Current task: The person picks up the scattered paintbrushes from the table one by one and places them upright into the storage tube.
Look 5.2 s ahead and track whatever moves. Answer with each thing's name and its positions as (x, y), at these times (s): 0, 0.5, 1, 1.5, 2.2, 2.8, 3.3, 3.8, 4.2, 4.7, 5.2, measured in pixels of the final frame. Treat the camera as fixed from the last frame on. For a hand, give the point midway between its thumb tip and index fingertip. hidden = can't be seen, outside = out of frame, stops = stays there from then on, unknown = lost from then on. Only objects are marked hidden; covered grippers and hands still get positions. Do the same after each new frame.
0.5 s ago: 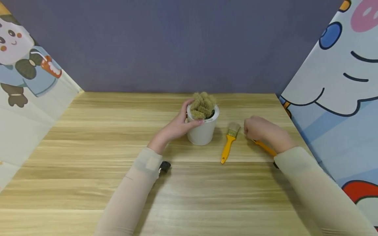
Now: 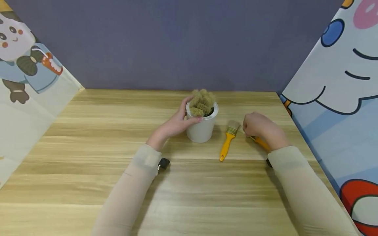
yellow-handled paintbrush: (259, 141) (258, 141) (261, 142) (237, 101) (217, 92) (210, 109) (208, 107) hidden hidden hidden hidden
right hand: (251, 134) (249, 131) (254, 129) (240, 74) (225, 66) (211, 97) (212, 105) (235, 103) (233, 123) (229, 124) (233, 122)

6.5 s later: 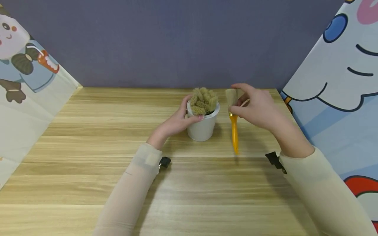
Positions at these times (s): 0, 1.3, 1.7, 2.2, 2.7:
wide yellow-handled paintbrush: (234, 121) (213, 100) (208, 109) (208, 110) (205, 111)
right hand: (232, 96) (216, 79) (211, 101) (213, 101) (207, 110)

